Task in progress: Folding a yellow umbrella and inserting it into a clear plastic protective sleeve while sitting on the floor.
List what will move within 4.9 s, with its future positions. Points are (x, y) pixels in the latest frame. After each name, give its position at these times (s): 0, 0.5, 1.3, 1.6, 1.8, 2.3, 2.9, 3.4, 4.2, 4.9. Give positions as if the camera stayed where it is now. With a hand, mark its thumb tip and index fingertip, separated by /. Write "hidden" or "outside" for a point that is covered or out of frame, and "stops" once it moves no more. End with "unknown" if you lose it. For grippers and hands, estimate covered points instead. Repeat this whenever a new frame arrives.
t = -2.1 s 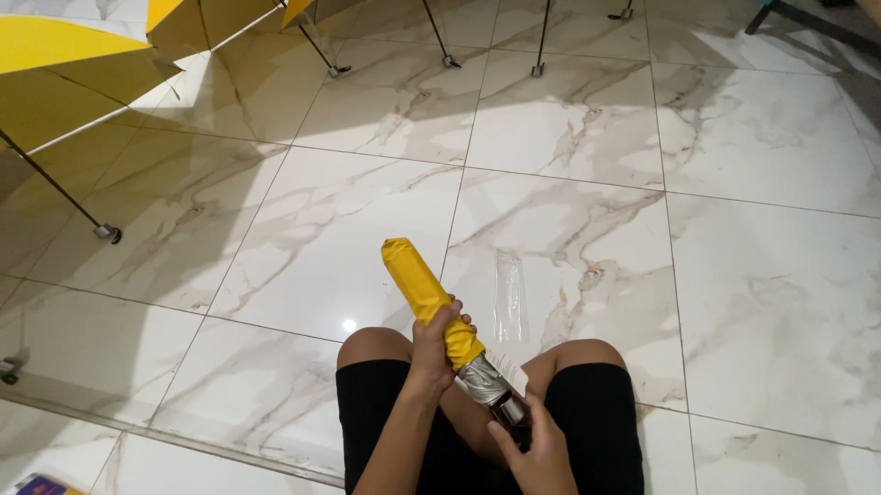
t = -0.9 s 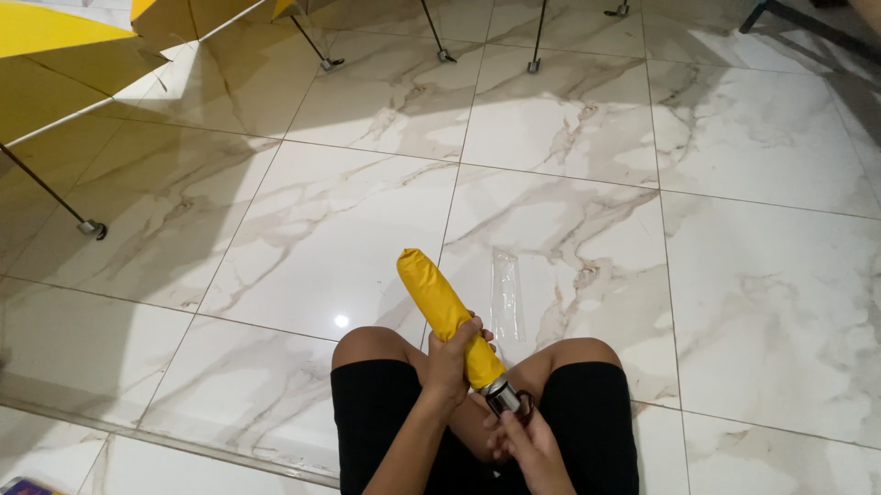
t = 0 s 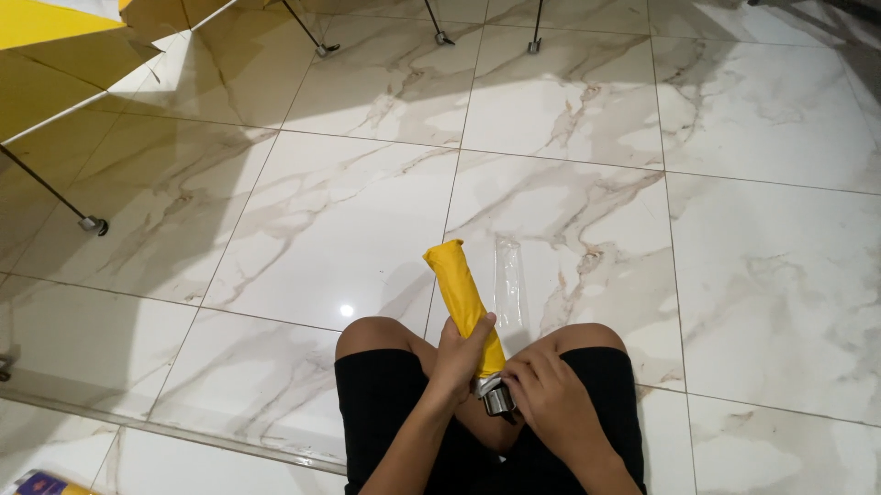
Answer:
folded yellow umbrella: (469, 322) (480, 322) (556, 312) (582, 316) (581, 329) (554, 359) (556, 382) (548, 388) (548, 392) (515, 398)
clear plastic sleeve: (511, 286) (511, 286) (511, 286) (504, 270) (505, 265) (514, 273) (490, 292) (489, 319) (477, 308) (474, 290)
left hand: (492, 313)/(484, 317) (499, 316)/(486, 312) (527, 294)/(480, 277) (508, 275)/(486, 282) (510, 258)/(508, 269) (523, 257)/(485, 265) (524, 326)/(488, 314) (502, 325)/(497, 327) (513, 357)/(514, 350) (484, 315)/(472, 290)
right hand: (505, 376)/(506, 374) (519, 325)/(514, 312) (547, 275)/(556, 296) (575, 279)/(566, 294) (567, 294)/(564, 304) (543, 373)/(524, 321) (541, 374)/(523, 310) (515, 372)/(529, 331) (519, 362)/(543, 329) (490, 402)/(508, 358)

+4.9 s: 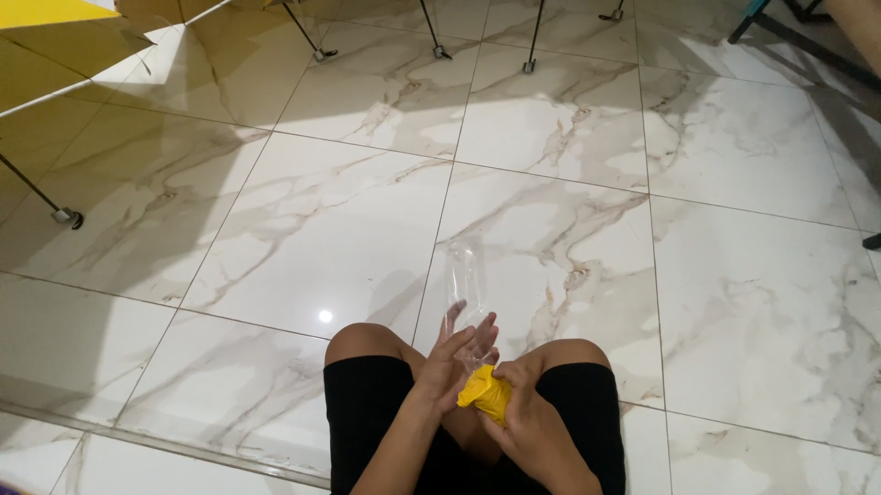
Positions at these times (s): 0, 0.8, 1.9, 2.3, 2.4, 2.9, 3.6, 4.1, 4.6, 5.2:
folded yellow umbrella: (504, 412) (567, 432) (527, 420) (498, 377) (501, 375) (498, 339) (515, 316) (674, 396) outside outside
clear plastic sleeve: (467, 302) (491, 319) (536, 274) (450, 232) (461, 234) (461, 266) (511, 299) (669, 378) outside outside
left hand: (478, 328)/(465, 302) (491, 323)/(504, 292) (556, 370)/(551, 311) (492, 290)/(479, 274) (502, 291)/(495, 278) (504, 294)/(500, 298) (514, 310)/(495, 273) (652, 374)/(629, 324) outside outside
right hand: (478, 415)/(498, 372) (553, 452)/(574, 391) (550, 381)/(549, 372) (489, 422)/(502, 397) (498, 411)/(500, 391) (537, 380)/(527, 360) (534, 345)/(517, 339) (648, 417)/(651, 384) outside outside

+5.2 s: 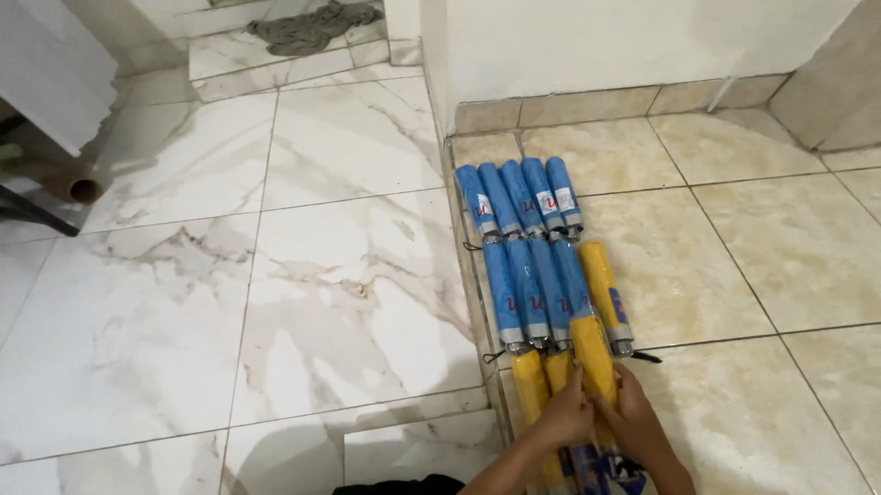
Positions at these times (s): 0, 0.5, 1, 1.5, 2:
folded yellow umbrella: (599, 378) (590, 396) (602, 399) (574, 446) hidden
clear plastic sleeve: (597, 371) (589, 390) (601, 393) (572, 442) hidden
left hand: (591, 400)/(583, 361) (616, 421)/(606, 427) (600, 428)/(602, 384) (477, 406)/(471, 365) outside
right hand: (591, 389)/(605, 362) (583, 424)/(601, 369) (599, 411)/(606, 371) (474, 405)/(465, 371) outside

